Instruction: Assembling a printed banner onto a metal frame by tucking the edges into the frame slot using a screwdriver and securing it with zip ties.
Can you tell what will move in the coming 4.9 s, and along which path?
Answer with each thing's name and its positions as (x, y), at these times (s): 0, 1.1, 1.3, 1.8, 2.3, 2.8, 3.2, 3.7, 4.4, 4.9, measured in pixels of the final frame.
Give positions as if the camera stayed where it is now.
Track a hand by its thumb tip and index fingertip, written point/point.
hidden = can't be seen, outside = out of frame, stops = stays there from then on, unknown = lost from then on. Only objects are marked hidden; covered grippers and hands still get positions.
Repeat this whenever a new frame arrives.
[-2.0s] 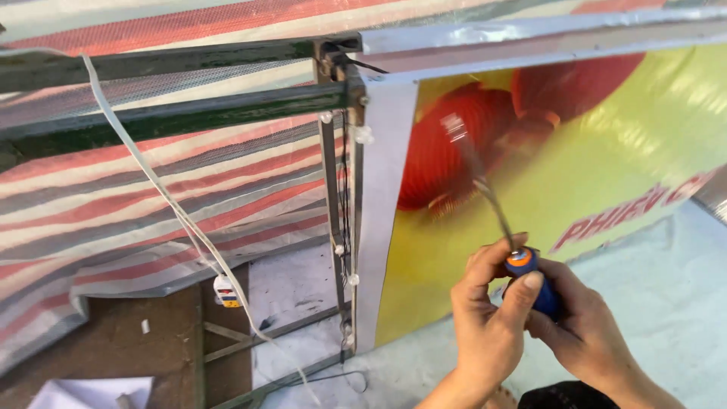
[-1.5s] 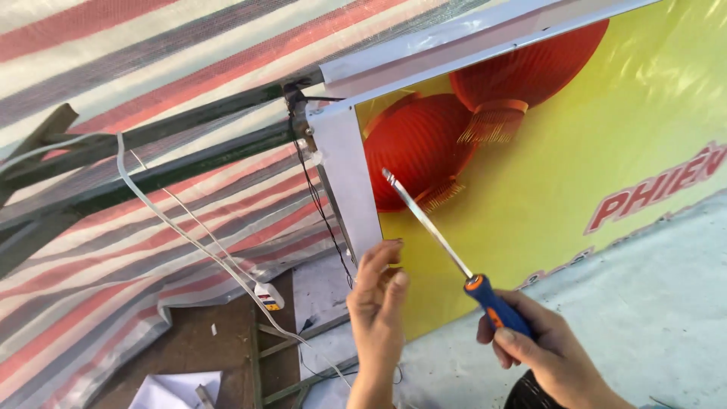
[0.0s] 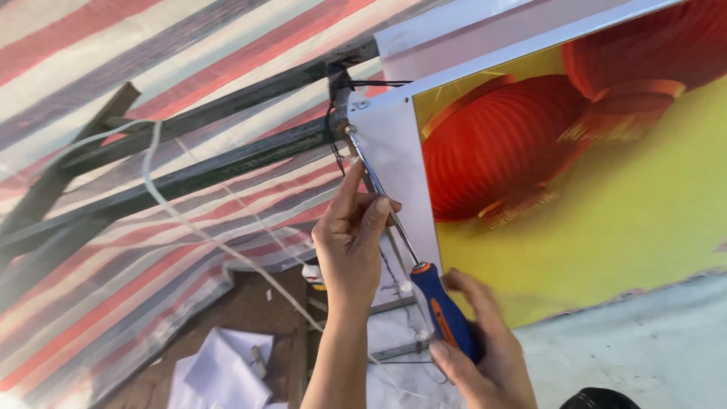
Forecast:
blue and orange screwdriver: (423, 273) (414, 264) (412, 264) (408, 262) (403, 270) (422, 268) (433, 274) (401, 287) (392, 287) (386, 288)
left hand: (388, 205)/(362, 162) (320, 357)/(384, 280) (325, 357)/(383, 273) (314, 357)/(379, 280) (378, 334)/(429, 298) (371, 322)/(407, 294) (345, 326)/(408, 257) (393, 322)/(422, 250) (415, 320)/(431, 275) (375, 315)/(395, 269)
right hand: (435, 349)/(447, 281) (489, 353)/(478, 354) (489, 356)/(475, 354) (482, 358)/(473, 351) (406, 372)/(401, 336) outside/(492, 389) (507, 394)/outside (404, 208)/(391, 197) (327, 165)/(344, 180) outside/(618, 368)

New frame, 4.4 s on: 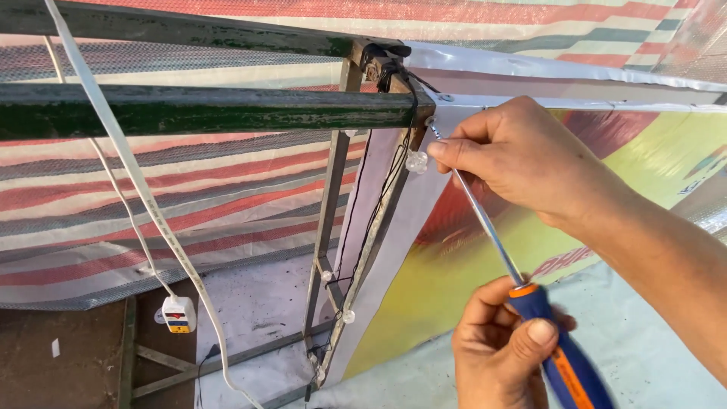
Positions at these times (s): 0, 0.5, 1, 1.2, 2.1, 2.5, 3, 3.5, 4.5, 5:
blue and orange screwdriver: (526, 295) (555, 292) (490, 318) (377, 321) (373, 288) (373, 288) (372, 287) (397, 288) stops
left hand: (550, 330)/(522, 283) (552, 325)/(553, 271) (538, 345)/(538, 278) (421, 326)/(404, 274) (412, 293)/(401, 257) (412, 290)/(401, 258) (409, 288)/(400, 250) (434, 294)/(428, 254) stops
right hand: (436, 149)/(441, 173) (633, 396)/(662, 343) (622, 396)/(614, 376) (459, 166)/(463, 168) (425, 108)/(426, 112) (427, 123)/(431, 115) (429, 114)/(424, 119) (429, 104)/(434, 114) (440, 115)/(436, 119) (439, 116)/(438, 113)

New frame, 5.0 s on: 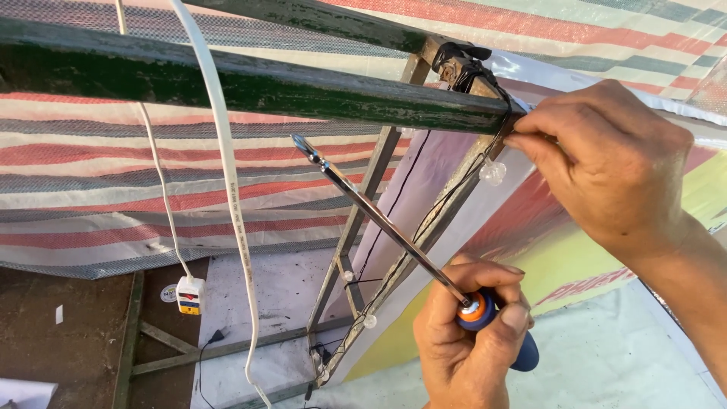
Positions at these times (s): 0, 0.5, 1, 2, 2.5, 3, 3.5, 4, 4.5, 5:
blue and orange screwdriver: (473, 308) (469, 307) (467, 303) (464, 302) (462, 302) (460, 301) (463, 304) (464, 304) (477, 307) (474, 349)
left hand: (518, 320)/(514, 280) (512, 317)/(509, 282) (509, 314)/(505, 278) (506, 314)/(503, 278) (505, 316)/(501, 277) (502, 314)/(499, 276) (504, 315)/(501, 278) (506, 315)/(503, 279) (523, 315)/(517, 284) (500, 353)/(489, 319)
right hand: (524, 129)/(530, 126) (528, 122)/(529, 124) (531, 120)/(522, 133) (513, 120)/(535, 126) (514, 125)/(538, 122) (519, 127)/(541, 118) (522, 126)/(534, 120) (520, 122)/(533, 131) (518, 108)/(529, 122) (560, 94)/(575, 106)

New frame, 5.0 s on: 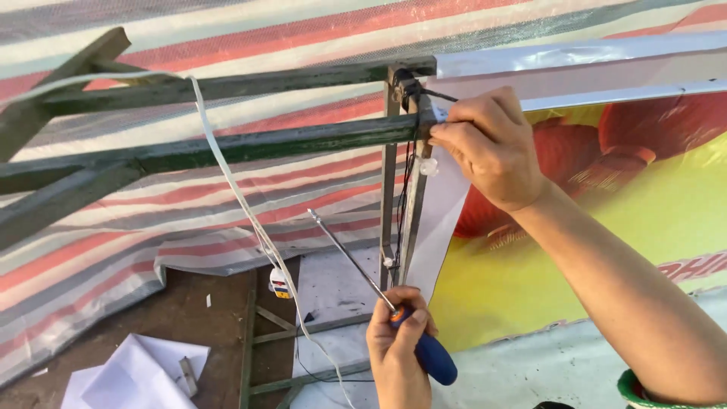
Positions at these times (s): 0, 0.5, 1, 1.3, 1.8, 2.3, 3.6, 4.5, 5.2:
blue and orange screwdriver: (400, 315) (454, 290) (504, 312) (506, 313) (498, 317) (512, 314) (550, 228) (601, 182) (619, 175)
left hand: (421, 319)/(416, 295) (475, 291)/(466, 276) (462, 118)/(426, 83) (448, 130)/(420, 117) (453, 134)/(423, 120) (463, 126)/(419, 124) (440, 134)/(420, 107) (435, 136)/(414, 110) (435, 132)/(414, 107)
right hand: (428, 127)/(438, 135) (494, 344)/(493, 287) (519, 351)/(508, 314) (525, 352)/(512, 318) (521, 352)/(505, 323) (534, 351)/(519, 319) (586, 301)/(626, 277) (640, 297)/(719, 253) (667, 279)/(713, 232)

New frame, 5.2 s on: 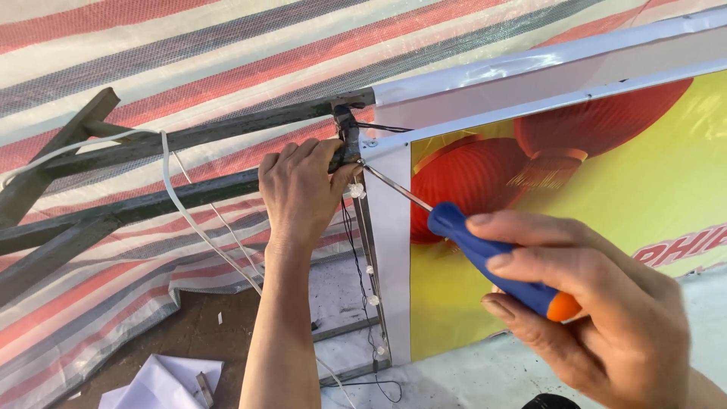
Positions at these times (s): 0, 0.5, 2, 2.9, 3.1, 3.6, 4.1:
blue and orange screwdriver: (441, 217) (410, 205) (417, 218) (418, 211) (417, 212) (432, 205) (441, 235)
right hand: (485, 309)/(506, 268) (455, 300)/(458, 298) (459, 339)/(439, 314) (443, 298)/(486, 265) (464, 324)/(443, 322) (458, 306)/(474, 292) (483, 321)/(481, 316)

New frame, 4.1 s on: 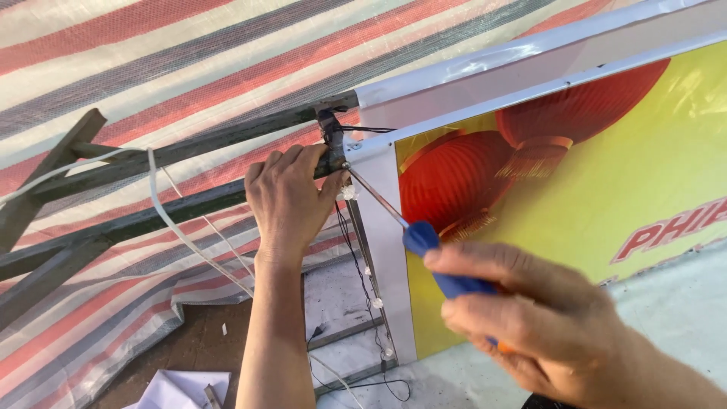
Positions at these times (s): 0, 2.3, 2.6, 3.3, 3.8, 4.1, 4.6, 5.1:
blue and orange screwdriver: (416, 234) (398, 304) (396, 304) (439, 313) (439, 301) (423, 283) (416, 263) (431, 238)
left hand: (338, 171)/(320, 150) (389, 324)/(408, 292) (387, 315)/(410, 280) (410, 314)/(404, 280) (340, 170)/(339, 167) (341, 168)/(342, 165) stops
right hand: (462, 318)/(458, 314) (422, 373)/(424, 374) (429, 364)/(426, 362) (435, 347)/(454, 318) (443, 337)/(448, 307) (431, 317)/(431, 285) (423, 293)/(424, 264) (439, 257)/(434, 235)

